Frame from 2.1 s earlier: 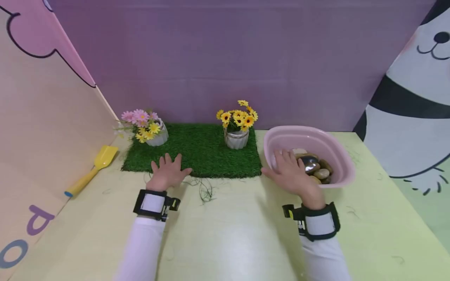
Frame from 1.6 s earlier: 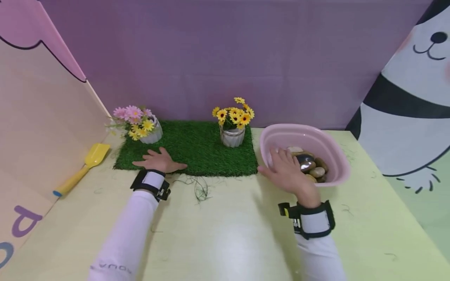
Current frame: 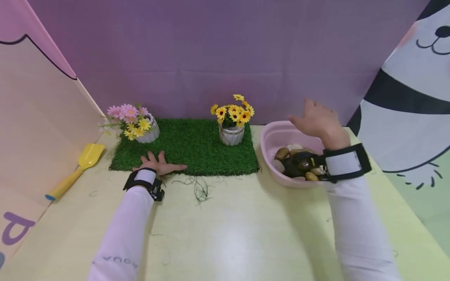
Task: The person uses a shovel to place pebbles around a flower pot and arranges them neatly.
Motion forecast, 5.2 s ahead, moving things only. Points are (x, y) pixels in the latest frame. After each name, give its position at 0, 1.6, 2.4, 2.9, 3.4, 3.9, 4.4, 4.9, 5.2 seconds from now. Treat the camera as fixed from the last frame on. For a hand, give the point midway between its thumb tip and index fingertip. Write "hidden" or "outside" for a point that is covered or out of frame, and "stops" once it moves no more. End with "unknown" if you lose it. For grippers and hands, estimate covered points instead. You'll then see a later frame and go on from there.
pink plastic basin: (302, 155) (302, 155) (300, 154) (300, 157) (300, 163) (298, 168) (300, 174) (301, 178) (301, 181)
right hand: (298, 108) (305, 127) (305, 135) (306, 137) (307, 139) (309, 138) (307, 142) unknown

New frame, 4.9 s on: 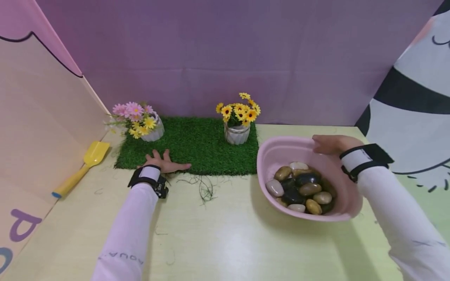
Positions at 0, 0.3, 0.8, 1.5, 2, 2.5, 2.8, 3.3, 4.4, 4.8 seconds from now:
pink plastic basin: (308, 179) (309, 182) (307, 186) (307, 189) (305, 192) (300, 195) (290, 199) (281, 199) (263, 203) (258, 204)

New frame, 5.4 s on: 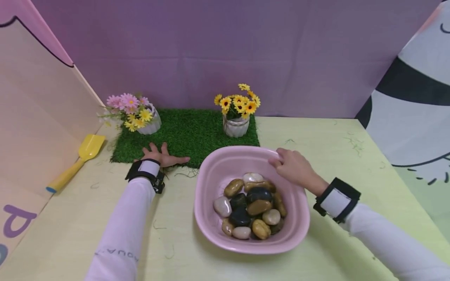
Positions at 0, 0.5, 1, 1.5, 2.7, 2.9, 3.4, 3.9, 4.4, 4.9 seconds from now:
pink plastic basin: (252, 199) (248, 201) (241, 201) stops
right hand: (276, 162) (272, 162) (267, 163) (262, 158) (256, 156) stops

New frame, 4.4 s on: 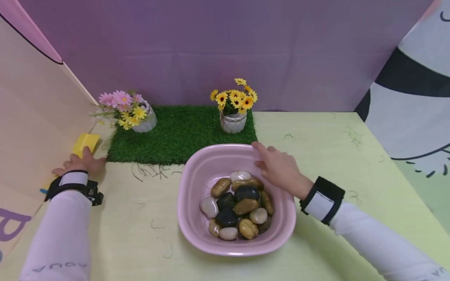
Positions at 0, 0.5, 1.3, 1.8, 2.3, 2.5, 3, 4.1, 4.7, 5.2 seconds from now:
yellow toy shovel: (75, 160) (78, 161) (87, 161) (89, 161) (89, 162) (87, 158) (89, 138) (60, 127) (89, 93) (145, 97)
left hand: (97, 153) (92, 160) (90, 148) (97, 150) (96, 151) (92, 144) (85, 124) (53, 120) (90, 86) (151, 98)

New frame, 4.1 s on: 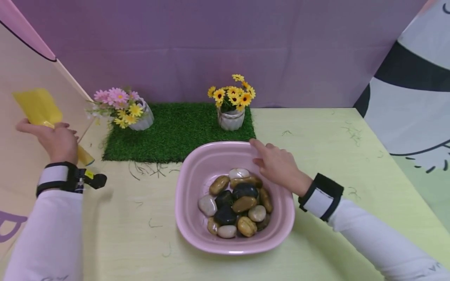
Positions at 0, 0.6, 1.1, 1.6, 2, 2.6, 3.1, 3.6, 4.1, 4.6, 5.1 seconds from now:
yellow toy shovel: (53, 126) (81, 92) (140, 96) (172, 122) (185, 140) (186, 150) (187, 157) (181, 160) (189, 167) (193, 172) (201, 162)
left hand: (47, 120) (84, 84) (146, 96) (180, 124) (188, 143) (187, 154) (178, 158) (174, 160) (183, 166) (190, 183) (192, 158)

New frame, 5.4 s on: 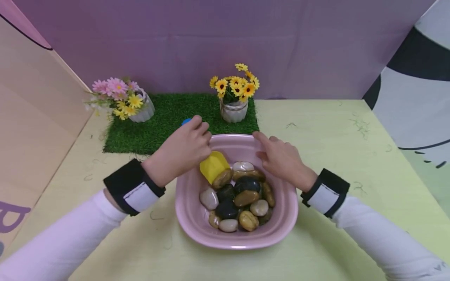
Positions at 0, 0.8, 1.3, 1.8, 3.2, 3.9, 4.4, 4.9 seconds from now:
yellow toy shovel: (206, 153) (206, 159) (197, 166) (193, 172) (205, 174) (207, 181) (207, 172) (210, 176)
oval brown pebble: (222, 179) (223, 185) (220, 185) (219, 184) (235, 180) (235, 188) stops
left hand: (200, 145) (200, 156) (193, 163) (188, 172) (201, 176) (205, 179) (206, 173) (213, 183)

